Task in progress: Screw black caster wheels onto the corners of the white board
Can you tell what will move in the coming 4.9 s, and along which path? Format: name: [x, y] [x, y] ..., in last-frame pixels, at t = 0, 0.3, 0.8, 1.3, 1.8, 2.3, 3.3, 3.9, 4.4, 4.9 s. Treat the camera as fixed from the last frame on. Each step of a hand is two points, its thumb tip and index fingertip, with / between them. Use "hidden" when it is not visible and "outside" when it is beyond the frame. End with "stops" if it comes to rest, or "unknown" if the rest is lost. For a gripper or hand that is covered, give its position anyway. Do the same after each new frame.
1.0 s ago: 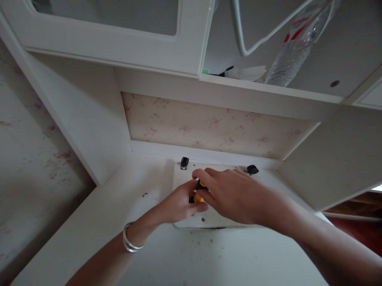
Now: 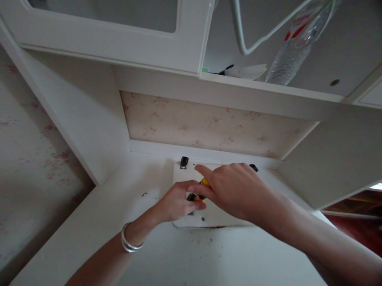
yellow and black screwdriver: [202, 191] [203, 194] [206, 192] [201, 188] [221, 194] [248, 212] [247, 215] [236, 203] [230, 193] [222, 186]
left hand: [206, 204]/[204, 201] [204, 202]/[206, 200] [198, 203]/[203, 196] [205, 208]/[200, 196] [191, 216]/[195, 210] [196, 214]/[196, 215] [150, 199]/[154, 202] [164, 210]/[166, 209] [198, 232]/[200, 225] [195, 235]/[200, 224]
right hand: [199, 187]/[202, 179] [202, 191]/[199, 185] [204, 192]/[200, 187] [201, 183]/[203, 177] [235, 196]/[225, 184] [265, 216]/[260, 202] [264, 211]/[264, 205] [254, 192]/[252, 191] [240, 180]/[239, 179] [227, 175]/[227, 175]

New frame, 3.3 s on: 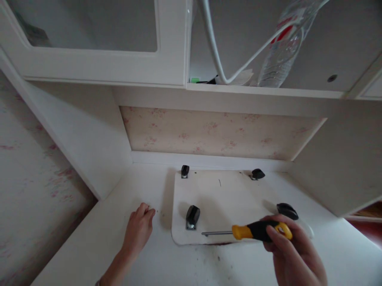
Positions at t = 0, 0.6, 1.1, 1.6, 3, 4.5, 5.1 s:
yellow and black screwdriver: [251, 231] [237, 217] [229, 206] [220, 198] [212, 197] stops
left hand: [150, 214]/[155, 216] [162, 227]/[165, 225] [199, 251]/[202, 242] [197, 255]/[203, 241] [200, 259]/[202, 241] stops
right hand: [270, 227]/[270, 219] [256, 204]/[254, 202] [239, 191]/[238, 190] [224, 186]/[225, 185] [217, 178]/[217, 180] [226, 175]/[224, 177] [220, 175]/[219, 175]

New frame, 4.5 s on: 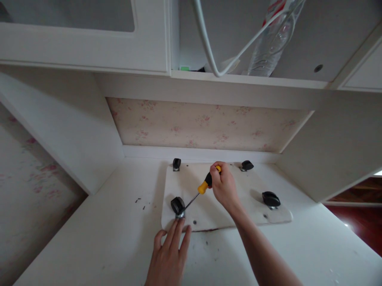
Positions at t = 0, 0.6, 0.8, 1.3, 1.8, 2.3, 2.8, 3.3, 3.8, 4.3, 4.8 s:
yellow and black screwdriver: [204, 186] [201, 185] [197, 185] [195, 187] [195, 192] [192, 189] [189, 187] [193, 187] [187, 185] [190, 186] [192, 184]
left hand: [188, 245]/[190, 228] [186, 244]/[190, 228] [183, 241]/[191, 228] [180, 234]/[191, 226] [179, 235]/[190, 226] [183, 235]/[191, 227] [182, 236]/[190, 227] [182, 235]/[190, 227] stops
right hand: [213, 165]/[212, 168] [207, 166]/[206, 166] [200, 164]/[201, 165] [193, 170]/[200, 168] [198, 183]/[194, 180] [192, 178]/[194, 176] [189, 176]/[195, 174] [186, 169]/[202, 170] [185, 176]/[191, 173] [182, 173]/[193, 169] [187, 165]/[195, 164]

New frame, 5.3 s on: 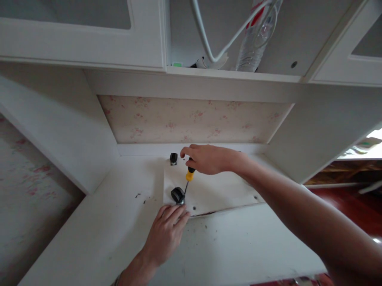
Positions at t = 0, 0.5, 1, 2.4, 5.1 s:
left hand: [183, 221]/[192, 215] [192, 177]/[193, 176] [193, 176]/[191, 172] [196, 179]/[197, 171] [182, 218]/[183, 218]
right hand: [188, 162]/[183, 159] [184, 167]/[183, 168] [183, 169]/[185, 162] [200, 163]/[192, 161] unknown

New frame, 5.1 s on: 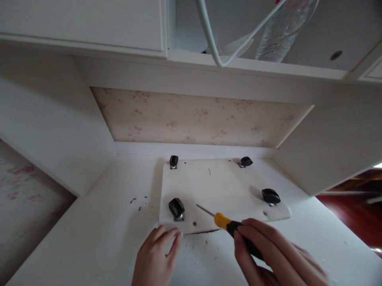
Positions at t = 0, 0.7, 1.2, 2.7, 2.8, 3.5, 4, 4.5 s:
yellow and black screwdriver: hidden [219, 215] [217, 208] [213, 159] [205, 155] [182, 149] [181, 150] [174, 150]
black caster wheel: [177, 209] [179, 201] [179, 194] [129, 171] stops
white board with casters: [218, 193] [218, 193] [218, 193] [218, 193] [218, 193] [221, 192] [220, 192] [219, 205]
left hand: [179, 239]/[180, 237] [180, 211]/[179, 212] [176, 201]/[177, 205] [130, 180]/[125, 178] [135, 187]/[131, 184] [164, 199]/[164, 195] [164, 200]/[166, 193] [160, 210]/[161, 205]

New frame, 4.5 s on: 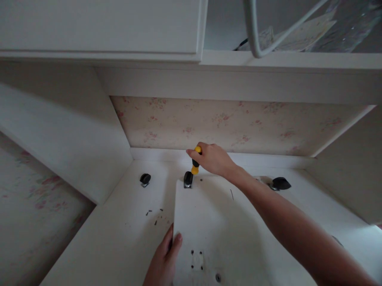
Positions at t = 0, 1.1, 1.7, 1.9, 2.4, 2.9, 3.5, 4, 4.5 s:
left hand: [180, 233]/[179, 223] [196, 173]/[198, 171] [196, 174]/[199, 172] [197, 174]/[200, 172] [198, 173]/[199, 170] [198, 172]/[199, 166] [200, 175]/[197, 168] [201, 173]/[200, 169] [200, 172]/[203, 168]
right hand: [188, 151]/[196, 157] [192, 155]/[198, 157] [193, 156]/[199, 159] [191, 156]/[201, 156] [190, 159]/[197, 158] [192, 160]/[197, 157] [190, 156]/[201, 153] [192, 156]/[199, 154] [195, 163]/[194, 156]

